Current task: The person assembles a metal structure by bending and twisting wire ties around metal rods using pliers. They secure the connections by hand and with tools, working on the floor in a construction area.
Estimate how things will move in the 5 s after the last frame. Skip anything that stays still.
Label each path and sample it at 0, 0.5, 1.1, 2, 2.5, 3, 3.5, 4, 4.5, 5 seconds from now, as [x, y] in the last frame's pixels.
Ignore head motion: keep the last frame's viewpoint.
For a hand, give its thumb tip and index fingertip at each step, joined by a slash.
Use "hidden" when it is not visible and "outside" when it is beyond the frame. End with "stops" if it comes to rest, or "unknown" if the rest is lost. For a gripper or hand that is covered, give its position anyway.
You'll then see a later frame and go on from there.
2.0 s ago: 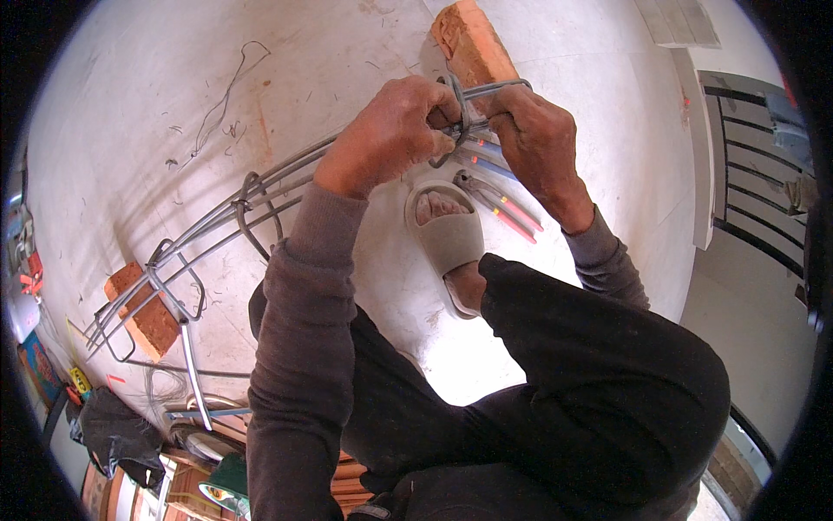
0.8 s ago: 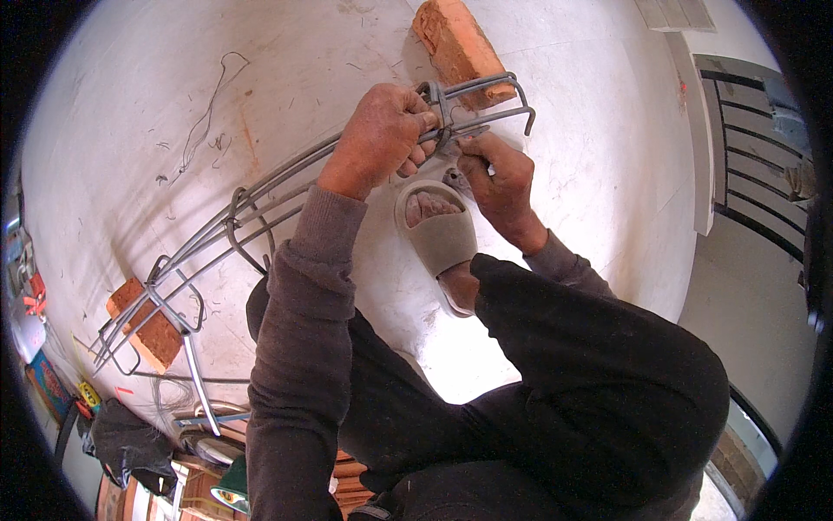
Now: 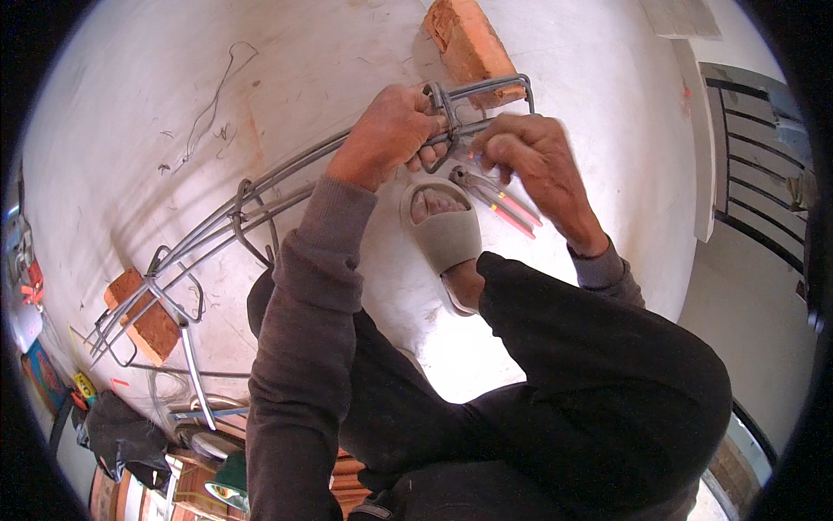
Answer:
short thin wire tie: [461, 141] [447, 119] [453, 117] [448, 109] [444, 105] [438, 127] [430, 116] [426, 103] [412, 96] [402, 86]
left hand: [446, 119]/[446, 131] [446, 113]/[441, 130] [441, 113]/[435, 115] [442, 142]/[431, 130] [440, 143]/[426, 113] [436, 138]/[431, 125] [435, 138]/[431, 120] [421, 118]/[412, 98] [412, 110]/[407, 95] [408, 101]/[400, 72]
right hand: [494, 150]/[487, 157] [460, 111]/[461, 108] [468, 104]/[477, 106] [463, 88]/[471, 88] [465, 95]/[466, 91] [457, 141]/[450, 128] [443, 123]/[445, 116] [448, 110]/[447, 100] [418, 117]/[427, 102] [417, 112]/[418, 107]

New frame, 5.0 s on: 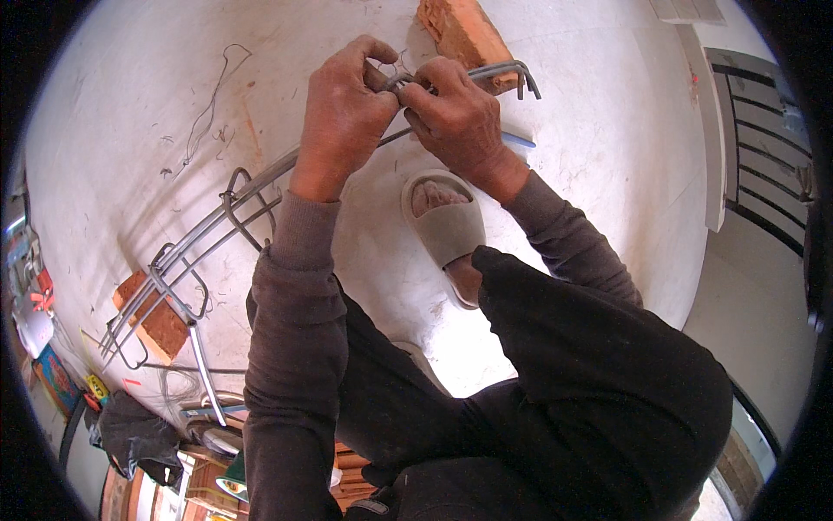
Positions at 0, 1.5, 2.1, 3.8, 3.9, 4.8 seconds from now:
steel rebar cage with stirrups: [246, 202] [242, 204] [250, 198] [294, 156] [295, 156] [301, 153]
short thin wire tie: [397, 77] hidden [313, 95] stops
left hand: [400, 91]/[391, 63] [372, 89]/[362, 95] [413, 121]/[406, 120] [326, 144]/[305, 131] [328, 145]/[307, 131] [327, 145]/[307, 142]
right hand: [410, 102]/[411, 97] [485, 99]/[473, 82] [533, 79]/[530, 58] [520, 51]/[513, 36] [521, 53]/[514, 41] [467, 128]/[458, 115]

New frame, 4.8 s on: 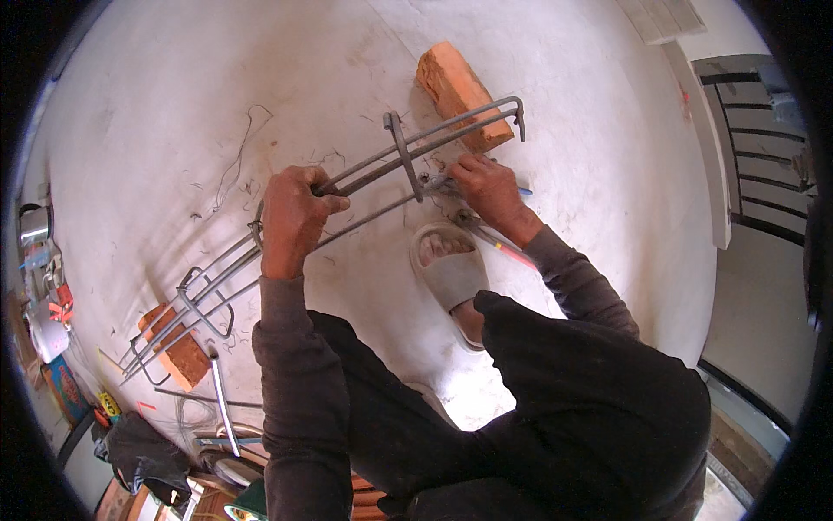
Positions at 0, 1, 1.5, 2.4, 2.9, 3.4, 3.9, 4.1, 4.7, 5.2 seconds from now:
steel rebar cage with stirrups: [320, 208] [259, 207] [275, 209] [241, 230] [244, 223] [260, 225] [264, 229] [259, 221] stops
orange brick: [174, 346] [174, 346] [174, 346] [174, 346] [169, 341] [170, 349] [146, 341] [148, 335] [143, 350] [143, 350]
left hand: [342, 202]/[325, 199] [351, 151]/[336, 144] [367, 144]/[359, 139] [187, 347]/[164, 357] [194, 354]/[174, 363] [203, 351]/[190, 363] [185, 338]/[185, 354] [184, 332]/[180, 348] [190, 347]/[185, 361] [181, 297]/[191, 290]
right hand: [464, 182]/[455, 171] [523, 112]/[518, 101] [507, 88]/[489, 66] [387, 71]/[342, 55] [184, 289]/[153, 283] [189, 290]/[185, 287] [189, 292]/[185, 290] [186, 286]/[183, 283] [184, 283]/[184, 277] [186, 280]/[187, 276]

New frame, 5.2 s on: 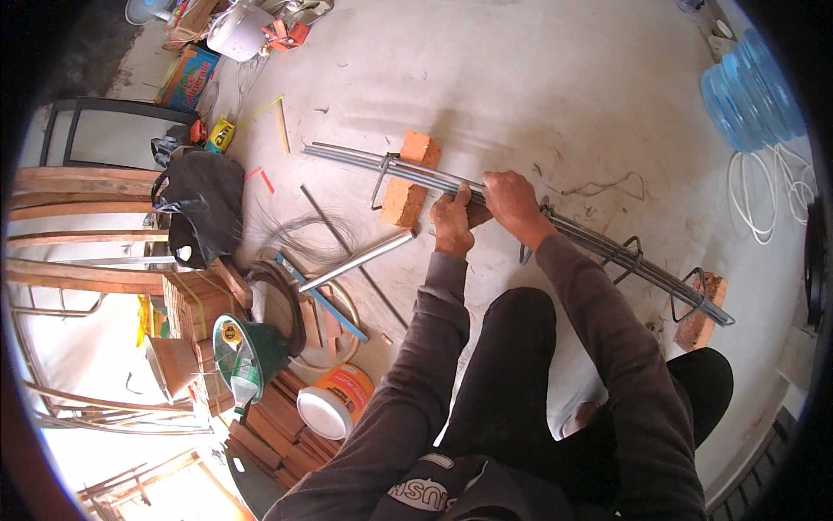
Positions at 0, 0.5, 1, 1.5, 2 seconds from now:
left hand: [464, 186]/[471, 191] [458, 188]/[465, 195] [388, 199]/[382, 198] [383, 187]/[384, 184] [381, 188]/[396, 187]
right hand: [492, 189]/[495, 188] [501, 177]/[503, 178] [501, 182]/[502, 177] [496, 190]/[498, 190] [489, 207]/[491, 206]

